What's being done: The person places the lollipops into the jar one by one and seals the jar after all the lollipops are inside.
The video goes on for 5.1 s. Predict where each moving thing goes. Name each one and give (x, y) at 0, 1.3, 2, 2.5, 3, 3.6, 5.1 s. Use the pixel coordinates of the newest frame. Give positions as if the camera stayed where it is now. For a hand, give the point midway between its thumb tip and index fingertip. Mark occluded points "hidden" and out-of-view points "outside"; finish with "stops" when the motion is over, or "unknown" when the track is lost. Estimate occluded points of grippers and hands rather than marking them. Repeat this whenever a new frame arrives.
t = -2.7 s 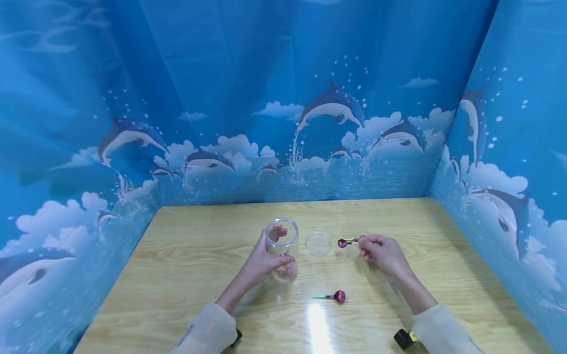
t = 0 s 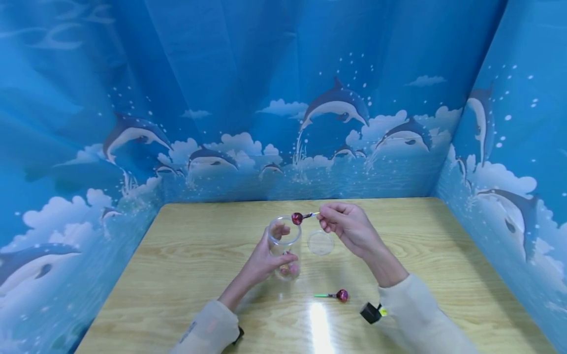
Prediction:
dark red lollipop with pale stick: (299, 218) (285, 228) hidden hidden hidden hidden hidden
right hand: (319, 211) (291, 212) (302, 206) (338, 207) (357, 224) (368, 241) (370, 238)

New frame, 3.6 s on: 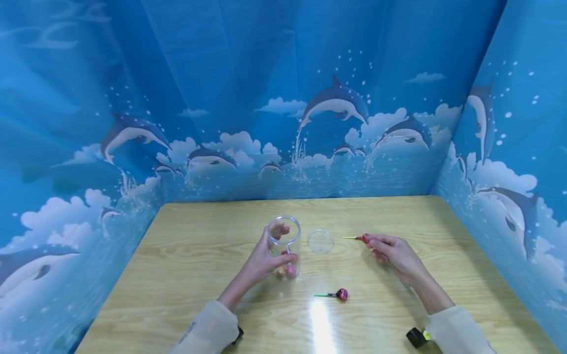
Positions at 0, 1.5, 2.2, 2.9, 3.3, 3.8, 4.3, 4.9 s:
red lollipop with yellow stick: (364, 238) (369, 229) (365, 227) (353, 211) (332, 209) (295, 217) (282, 217) (283, 228)
right hand: (368, 240) (370, 236) (371, 237) (360, 222) (342, 214) (308, 216) (296, 213) (284, 215)

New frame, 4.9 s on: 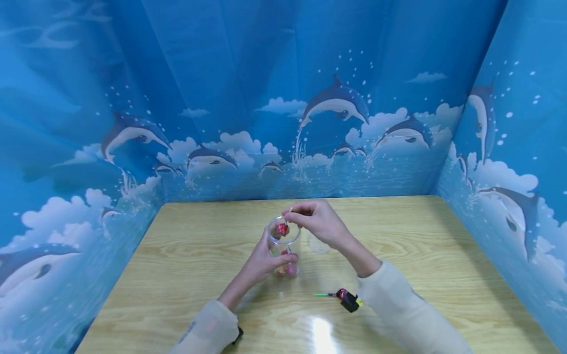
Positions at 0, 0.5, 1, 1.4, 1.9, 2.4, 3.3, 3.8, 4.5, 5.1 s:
dark red lollipop with green stick: (339, 294) (339, 294) (339, 294) (339, 294) (339, 294) (339, 295) (341, 289) (336, 289) (351, 241) (332, 228)
right hand: (284, 215) (300, 216) (338, 249) (343, 281) (342, 301) (344, 310) (343, 301) (347, 300) (362, 251) (345, 228)

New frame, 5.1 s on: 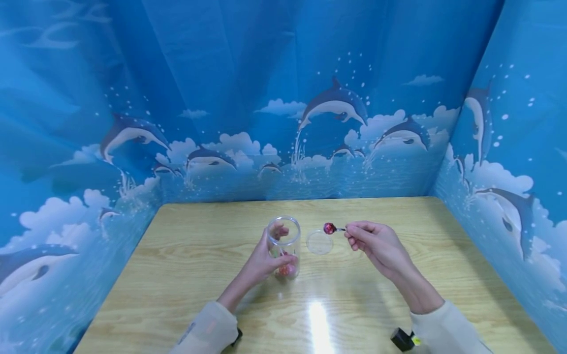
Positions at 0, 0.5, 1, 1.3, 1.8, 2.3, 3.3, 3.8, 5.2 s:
dark red lollipop with green stick: (331, 228) (306, 221) (285, 220) (282, 222) (285, 228) hidden hidden hidden hidden
right hand: (344, 228) (320, 220) (299, 217) (295, 216) (289, 217) (283, 215) (321, 220) (322, 232) (323, 240)

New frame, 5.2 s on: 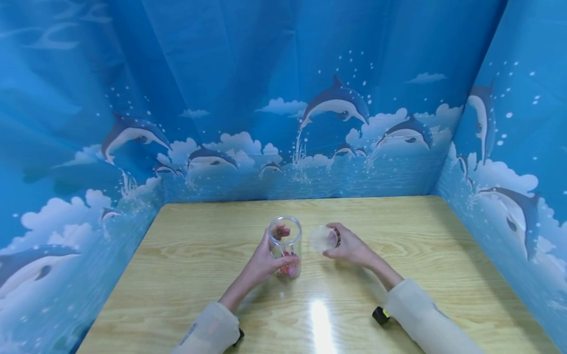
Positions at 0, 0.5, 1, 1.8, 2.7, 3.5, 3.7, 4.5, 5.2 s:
clear plastic jar lid: (324, 239) (326, 228) (319, 228) (307, 220) (286, 228) stops
right hand: (325, 239) (327, 227) (320, 228) (304, 220) (284, 225) (281, 230) (283, 229) (296, 225) (292, 226)

